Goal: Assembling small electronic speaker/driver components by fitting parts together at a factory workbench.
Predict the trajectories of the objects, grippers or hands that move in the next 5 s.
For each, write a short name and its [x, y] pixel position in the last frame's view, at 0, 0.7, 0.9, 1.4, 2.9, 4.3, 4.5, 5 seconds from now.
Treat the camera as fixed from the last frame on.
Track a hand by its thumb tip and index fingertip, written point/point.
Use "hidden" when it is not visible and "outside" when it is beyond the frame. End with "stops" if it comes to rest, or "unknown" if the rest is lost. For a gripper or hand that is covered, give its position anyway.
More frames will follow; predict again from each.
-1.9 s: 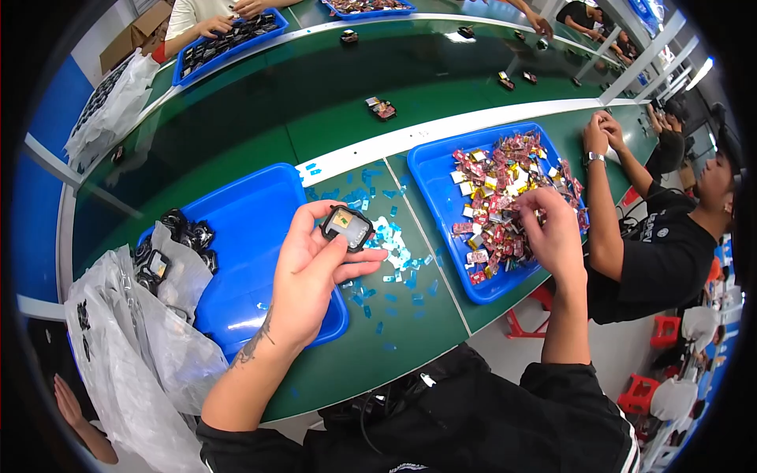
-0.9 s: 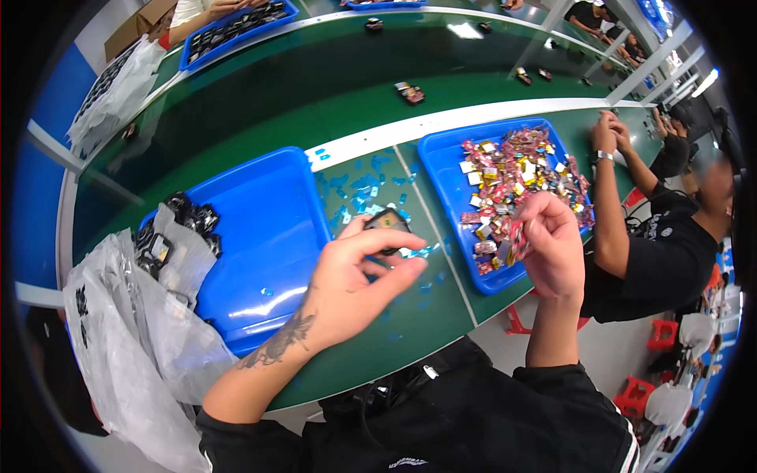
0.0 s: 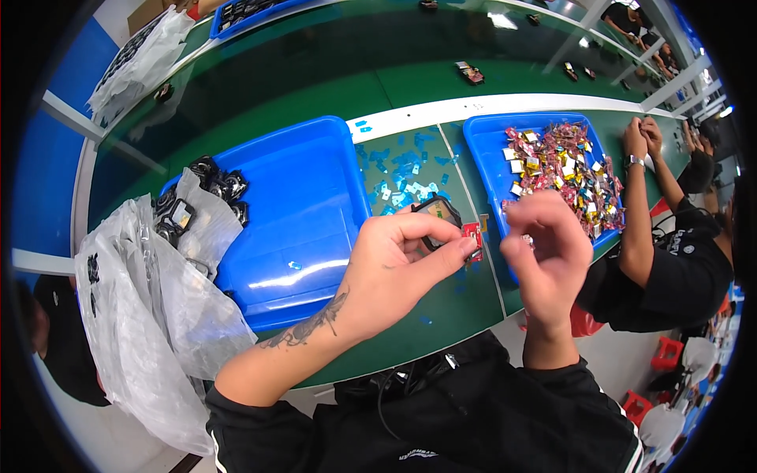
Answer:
black square watch housing: [436, 218] [451, 285] [455, 289] [436, 222] [442, 228] [428, 196] [462, 201] [452, 202]
red circuit board with battery: [472, 241] [480, 260] [481, 262] [482, 262] [448, 245] [470, 247] [466, 233] [461, 243]
left hand: [465, 251]/[465, 247] [445, 276]/[451, 254] [448, 272]/[456, 258] [463, 264]/[470, 245] [460, 250]/[463, 237] [419, 214]/[425, 168] [450, 229]/[454, 191] [442, 227]/[446, 186]
right hand: [495, 242]/[509, 209] [521, 257]/[521, 235] [515, 264]/[518, 244] [488, 275]/[497, 251] [483, 230]/[493, 217] [485, 226]/[492, 214] [474, 215]/[485, 207] [471, 223]/[473, 211]

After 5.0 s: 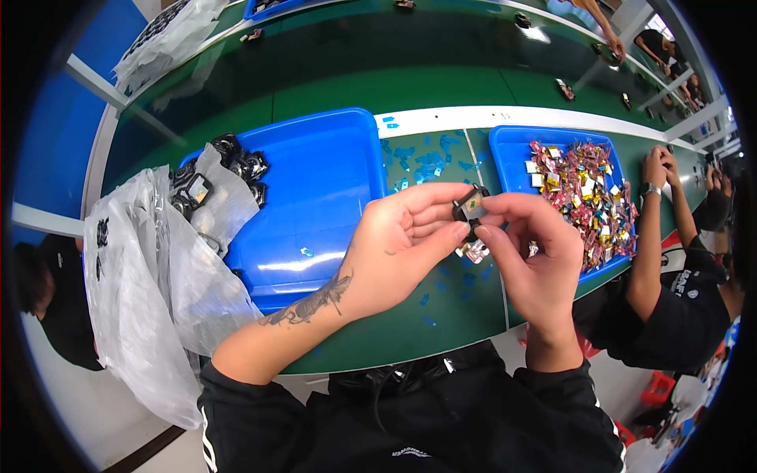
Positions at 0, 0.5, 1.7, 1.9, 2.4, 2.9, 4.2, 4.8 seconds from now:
black square watch housing: [471, 208] [490, 212] [489, 209] [491, 212] [487, 225] [487, 235] [493, 224] [493, 225]
red circuit board with battery: [474, 250] [492, 256] [485, 242] [486, 249] [511, 263] [499, 272] [498, 253] [500, 255]
left hand: [458, 231]/[467, 191] [458, 243]/[474, 197] [457, 237]/[462, 178] [459, 243]/[462, 182] [454, 248]/[495, 237] [460, 264]/[485, 248] [461, 261]/[482, 223] [464, 253]/[482, 218]
right hand: [486, 230]/[490, 219] [484, 234]/[484, 226] [475, 263]/[491, 230] [467, 268]/[485, 232] [520, 254]/[510, 246] [506, 277]/[494, 258] [484, 257]/[524, 219] [481, 243]/[537, 198]

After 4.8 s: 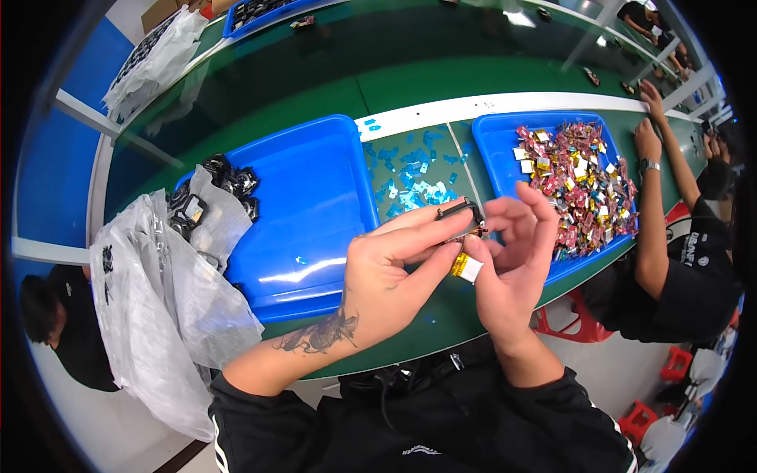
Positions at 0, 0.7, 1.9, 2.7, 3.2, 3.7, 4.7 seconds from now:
black square watch housing: [460, 219] [391, 75] [443, 68] stops
red circuit board with battery: [468, 250] [391, 83] [450, 72] stops
black square watch housing: hidden hidden [412, 200] [437, 218] [428, 217] [450, 275] [423, 201]
red circuit board with battery: hidden hidden [559, 200] [479, 250] [472, 251] [449, 226] [465, 189]
left hand: [449, 249]/[463, 212] [208, 190]/[194, 177] [412, 187]/[411, 177] [466, 269]/[474, 236] [454, 256]/[459, 239] [436, 261]/[449, 259] [431, 222]/[424, 170]
right hand: [466, 236]/[520, 185] [412, 82]/[425, 53] [565, 197]/[571, 193] [501, 250]/[504, 240] [482, 222]/[474, 242] [476, 228]/[469, 257] [477, 207]/[476, 190]

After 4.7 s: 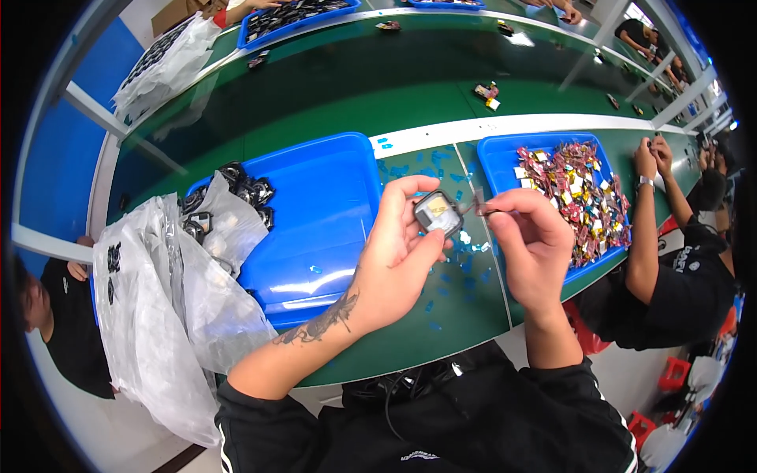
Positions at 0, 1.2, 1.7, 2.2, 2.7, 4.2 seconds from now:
black square watch housing: [438, 214] [442, 210] [444, 216] [445, 214] [449, 239] [457, 141]
red circuit board with battery: [475, 205] [448, 238] [440, 246] [463, 247] [466, 260] [461, 153]
left hand: [445, 233]/[439, 186] [441, 239]/[442, 185] [438, 238]/[442, 191] [439, 237]/[465, 215] [451, 265]/[461, 251] [383, 188]/[369, 138]
right hand: [486, 220]/[486, 205] [457, 224]/[457, 216] [452, 218]/[478, 205] [476, 246]/[482, 225] [488, 252]/[491, 247] [445, 152]/[445, 114]

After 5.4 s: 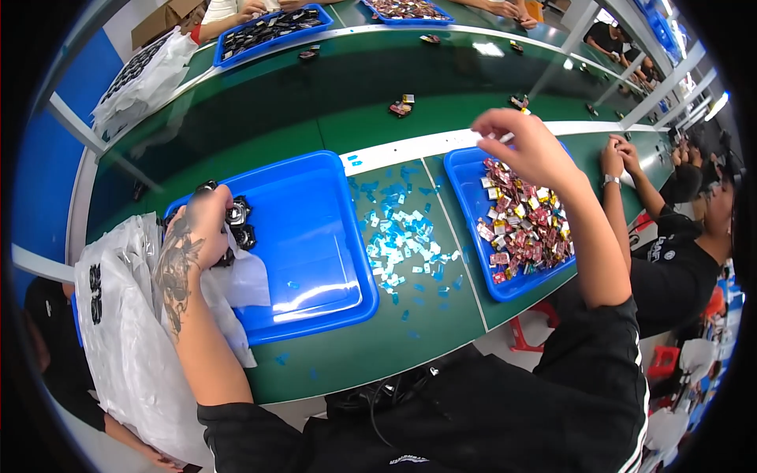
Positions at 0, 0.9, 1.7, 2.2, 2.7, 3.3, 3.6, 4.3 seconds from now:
black square watch housing: hidden [239, 252] [461, 281] [430, 240] [439, 225] [432, 235] [434, 241] [405, 223]
red circuit board with battery: hidden hidden hidden [500, 255] [472, 290] [453, 274] [463, 268] [444, 247]
left hand: [216, 235]/[221, 209] [235, 269]/[225, 243] [437, 282]/[456, 236] [432, 232]/[442, 230] [467, 277]/[468, 251] [451, 277]/[453, 268] [446, 277]/[451, 264] [434, 248]/[436, 236]
right hand: [480, 146]/[479, 133] [526, 240]/[527, 232] [466, 277]/[461, 252] [504, 248]/[512, 241] [495, 270]/[491, 253] [483, 260]/[479, 259] [479, 265]/[476, 265] [451, 236]/[450, 219]

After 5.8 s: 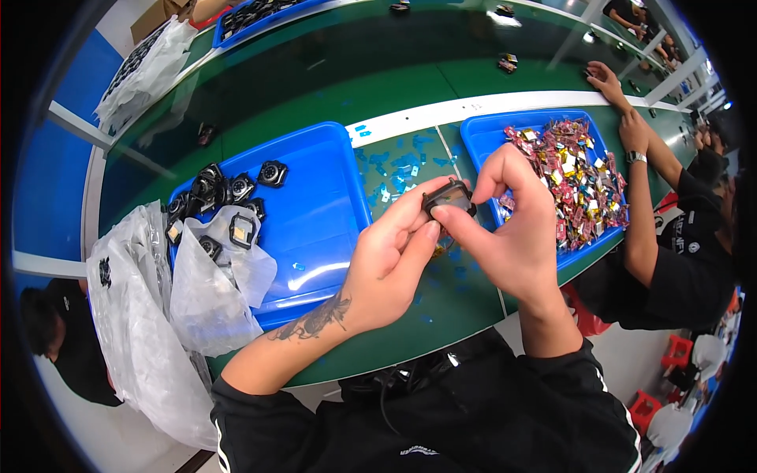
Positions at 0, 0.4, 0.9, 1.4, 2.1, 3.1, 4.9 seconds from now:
black square watch housing: [450, 200] [422, 186] [414, 191] [419, 190] [412, 194] [394, 81] [487, 62]
red circuit board with battery: [444, 240] [433, 221] [440, 223] [427, 212] [421, 202] [387, 78] [482, 57]
left hand: [434, 225]/[443, 177] [424, 209]/[428, 149] [424, 227]/[440, 205] [437, 225]/[451, 180] [431, 216]/[406, 145] [289, 184]/[273, 165] [407, 231]/[415, 213]
right hand: [453, 208]/[478, 199] [461, 219]/[464, 198] [467, 211]/[467, 206] [455, 213]/[476, 180] [445, 211]/[468, 186] [398, 89]/[412, 72] [476, 245]/[473, 234]

